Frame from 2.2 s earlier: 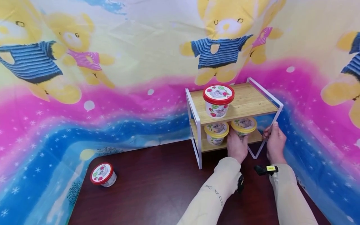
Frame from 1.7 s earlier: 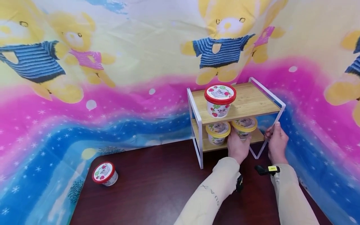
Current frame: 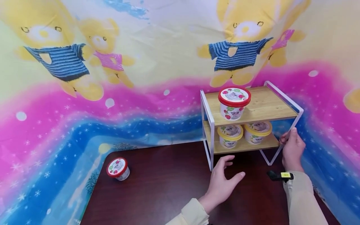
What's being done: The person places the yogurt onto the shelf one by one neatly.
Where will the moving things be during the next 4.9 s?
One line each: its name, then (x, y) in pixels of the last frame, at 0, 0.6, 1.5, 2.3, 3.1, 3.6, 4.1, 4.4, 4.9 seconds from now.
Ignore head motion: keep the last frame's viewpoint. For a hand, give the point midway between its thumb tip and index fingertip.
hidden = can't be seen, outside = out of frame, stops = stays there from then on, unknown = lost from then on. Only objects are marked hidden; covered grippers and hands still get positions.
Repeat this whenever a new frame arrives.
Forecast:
left hand: (241, 165) (201, 156) (157, 152) (142, 155) (125, 161) (112, 166) (105, 172) (111, 177) (116, 177)

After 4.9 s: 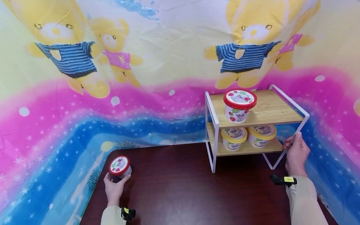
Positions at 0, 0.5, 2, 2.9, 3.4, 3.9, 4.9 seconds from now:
white yogurt cup with red lid: (120, 167) (122, 166) (131, 165) (133, 161) (134, 159) (138, 154) (144, 149)
left hand: (118, 175) (121, 170) (132, 167) (134, 159) (134, 156) (138, 152) (144, 148)

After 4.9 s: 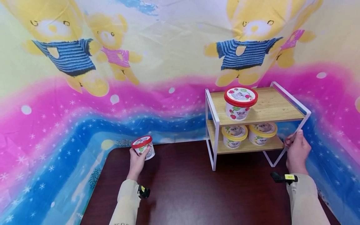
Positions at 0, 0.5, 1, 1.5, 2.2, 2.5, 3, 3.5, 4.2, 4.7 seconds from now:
white yogurt cup with red lid: (144, 148) (145, 147) (148, 144) (152, 140) (155, 137) (157, 136) (161, 133) (163, 131) (166, 131) (170, 129)
left hand: (144, 147) (146, 146) (150, 143) (153, 140) (155, 137) (158, 136) (161, 134) (165, 131) (168, 131) (172, 129)

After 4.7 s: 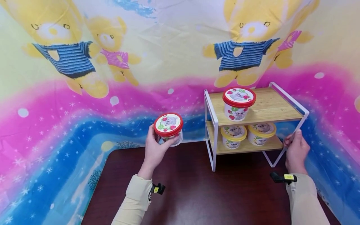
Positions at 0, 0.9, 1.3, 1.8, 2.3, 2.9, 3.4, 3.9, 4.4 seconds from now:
white yogurt cup with red lid: (169, 129) (183, 135) (191, 139) (201, 144) (213, 147) (223, 149) (232, 148) (245, 147) (256, 143)
left hand: (170, 129) (184, 136) (191, 140) (202, 144) (214, 148) (223, 148) (231, 148) (243, 146) (254, 142)

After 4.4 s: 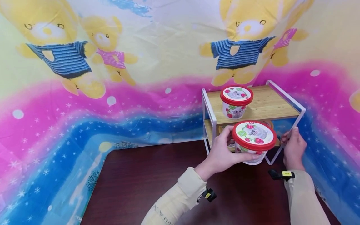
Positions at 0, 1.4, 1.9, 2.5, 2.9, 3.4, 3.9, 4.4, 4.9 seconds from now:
white yogurt cup with red lid: (253, 141) (285, 106) (284, 104) (277, 101) (273, 98) stops
left hand: (251, 140) (282, 106) (283, 104) (276, 100) (272, 97) (269, 98) (275, 102) (281, 108) (285, 118)

